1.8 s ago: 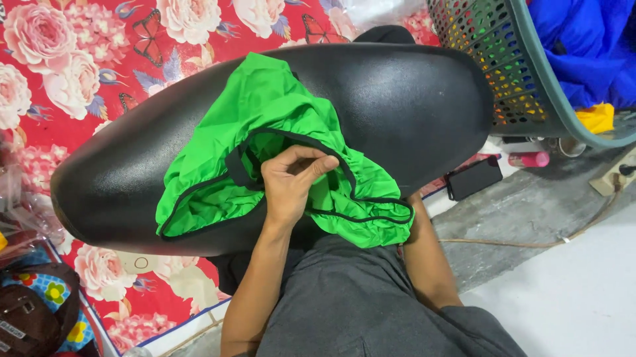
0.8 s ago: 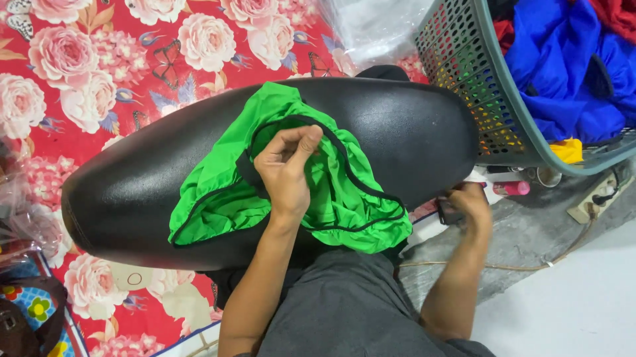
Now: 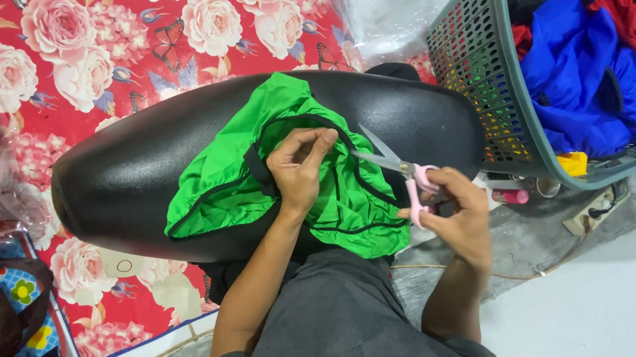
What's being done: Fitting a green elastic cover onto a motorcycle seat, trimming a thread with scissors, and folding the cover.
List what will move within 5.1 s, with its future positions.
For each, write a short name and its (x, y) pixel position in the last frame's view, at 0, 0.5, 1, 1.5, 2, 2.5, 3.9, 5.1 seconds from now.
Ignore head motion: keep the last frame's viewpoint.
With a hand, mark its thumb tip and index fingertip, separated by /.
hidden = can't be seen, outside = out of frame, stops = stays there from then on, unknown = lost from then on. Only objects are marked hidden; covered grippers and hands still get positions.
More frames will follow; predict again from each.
green elastic seat cover: (283, 164) (280, 165) (279, 166) (278, 166) (277, 166) (276, 168) (278, 169) (300, 160)
pink-handled scissors: (405, 171) (397, 185) (395, 185) (390, 183) (383, 180) (380, 180) (381, 178) hidden
left hand: (334, 133)/(329, 134) (334, 133)/(330, 134) (335, 132)/(331, 134) (333, 133)/(331, 135) (330, 131)/(328, 132) (326, 128)/(328, 131) (328, 128)/(329, 131) (253, 203)/(224, 174)
right hand: (406, 211)/(421, 175) (404, 224)/(412, 205) (402, 224)/(408, 210) (391, 222)/(398, 208) (383, 218)/(390, 205) (386, 216)/(389, 205) (385, 214)/(387, 205) (445, 207)/(446, 208)

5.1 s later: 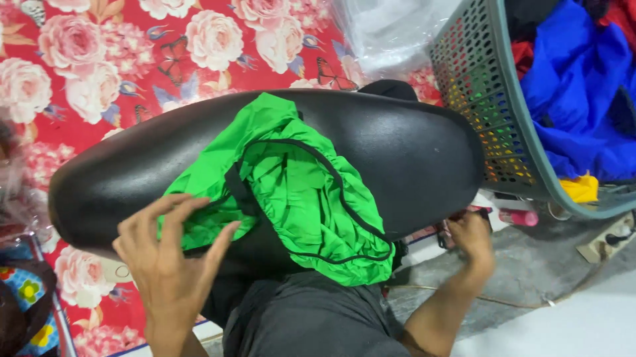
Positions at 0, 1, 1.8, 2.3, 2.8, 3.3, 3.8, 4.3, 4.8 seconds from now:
green elastic seat cover: (283, 183) (228, 196) (203, 149) (229, 145) (226, 170) (219, 166) stops
left hand: (234, 225)/(203, 198) (102, 224)/(73, 206) (137, 226)/(124, 189) (204, 162)/(202, 156) (194, 223)/(195, 236) (206, 204)/(212, 203) (205, 207)/(209, 206) (244, 218)/(226, 192) (223, 187)/(226, 199)
right hand: (449, 225)/(450, 225) (342, 201)/(340, 190) (350, 162)/(339, 130) (285, 150)/(282, 149) (347, 187)/(344, 193) (308, 184)/(299, 164) (308, 184)/(299, 182) (286, 196)/(282, 206) (332, 171)/(328, 180)

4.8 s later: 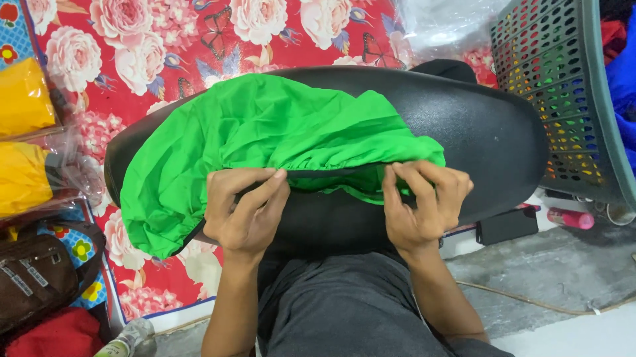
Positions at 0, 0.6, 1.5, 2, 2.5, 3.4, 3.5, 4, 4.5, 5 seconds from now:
green elastic seat cover: (276, 139) (289, 135) (281, 137) (279, 134) (277, 140) (342, 162) (341, 165) (317, 173) (318, 178) (332, 174)
left hand: (280, 162)/(283, 175) (267, 154)/(277, 168) (259, 150)/(265, 163) (260, 156)/(270, 168) (353, 183)/(353, 177) (242, 168)/(235, 156) (250, 174)/(243, 161) (296, 188)/(292, 179) (255, 157)/(255, 160) (257, 162)/(269, 159)
right hand: (394, 154)/(391, 163) (426, 155)/(414, 165) (418, 157)/(409, 170) (390, 178)/(377, 175) (408, 158)/(403, 175) (485, 170)/(482, 173) (480, 161)/(481, 171) (400, 175)/(405, 164) (434, 161)/(424, 168) (433, 159)/(438, 175)

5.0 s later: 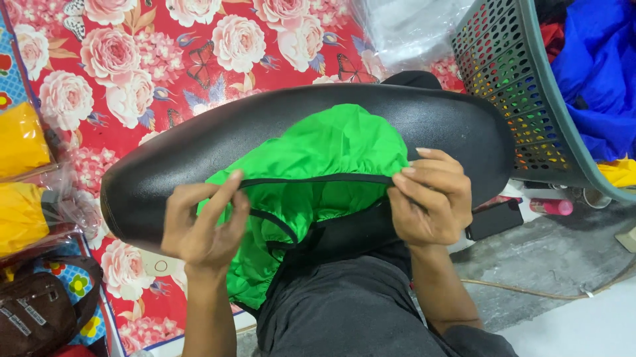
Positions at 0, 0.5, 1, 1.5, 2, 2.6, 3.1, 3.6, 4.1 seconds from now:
green elastic seat cover: (298, 183) (307, 182) (320, 174) (316, 194) (324, 194) (315, 187) (314, 181) (312, 180) (307, 176)
left hand: (230, 180)/(239, 175) (282, 167)/(288, 180) (208, 178)/(219, 193) (260, 214)/(256, 187) (235, 186)/(242, 193) (246, 188)/(250, 197) (306, 202)/(281, 190) (299, 162)/(303, 162) (275, 162)/(267, 174)
right hand: (388, 160)/(394, 173) (384, 165)/(379, 185) (412, 149)/(403, 163) (373, 187)/(370, 175) (402, 167)/(398, 185) (372, 173)/(376, 181) (379, 158)/(380, 172) (379, 166)/(383, 178) (390, 166)/(391, 168)

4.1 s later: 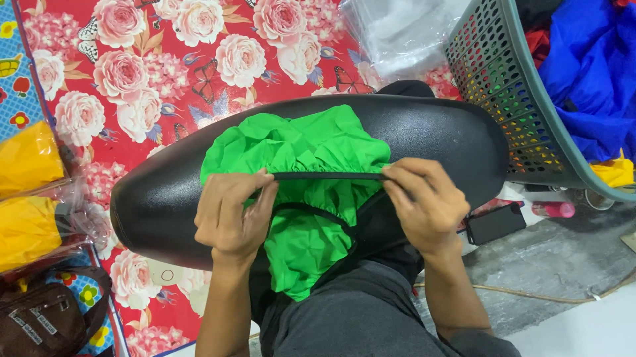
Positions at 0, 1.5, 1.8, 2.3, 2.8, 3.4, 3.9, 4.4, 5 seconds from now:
green elastic seat cover: (303, 178) (313, 161) (317, 162) (314, 158) (308, 162) (307, 172) (306, 178) (282, 178) (265, 145)
left hand: (273, 165)/(265, 176) (239, 194)/(237, 210) (263, 200)/(273, 206) (268, 203)/(274, 196) (202, 186)/(197, 177) (210, 198)/(183, 197) (164, 239)/(138, 231) (64, 214)/(70, 200) (27, 189)/(1, 154)
right hand: (383, 168)/(384, 170) (368, 176)/(373, 182) (365, 194)/(365, 191) (370, 175)/(359, 167) (354, 199)/(375, 204) (387, 220)/(383, 202) (426, 200)/(433, 197) (451, 163)/(437, 147) (537, 106)/(520, 70)

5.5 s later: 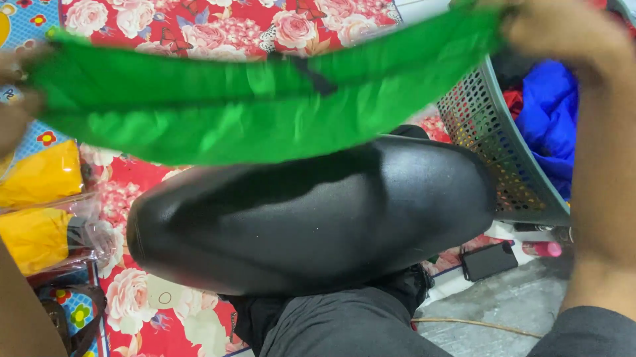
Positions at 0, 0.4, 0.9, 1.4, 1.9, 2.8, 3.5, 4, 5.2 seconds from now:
green elastic seat cover: (263, 104) (277, 95) (278, 120) (298, 167) (293, 163) (248, 7) (274, 75) (270, 49) (272, 100)
left hand: (47, 95)/(46, 54) (132, 154)/(144, 130) (122, 168)/(116, 141) (139, 219)/(127, 178) (124, 224)/(81, 163) (9, 70)/(27, 81) (127, 143)/(80, 94) (66, 109)/(4, 105) (105, 147)/(65, 121)
right hand: (522, 31)/(486, 21) (441, 96)/(419, 95) (453, 83)/(447, 66) (492, 151)/(486, 132) (489, 163)/(505, 109) (615, 3)/outside (452, 61)/(462, 16) (498, 14)/outside (449, 58)/(473, 7)

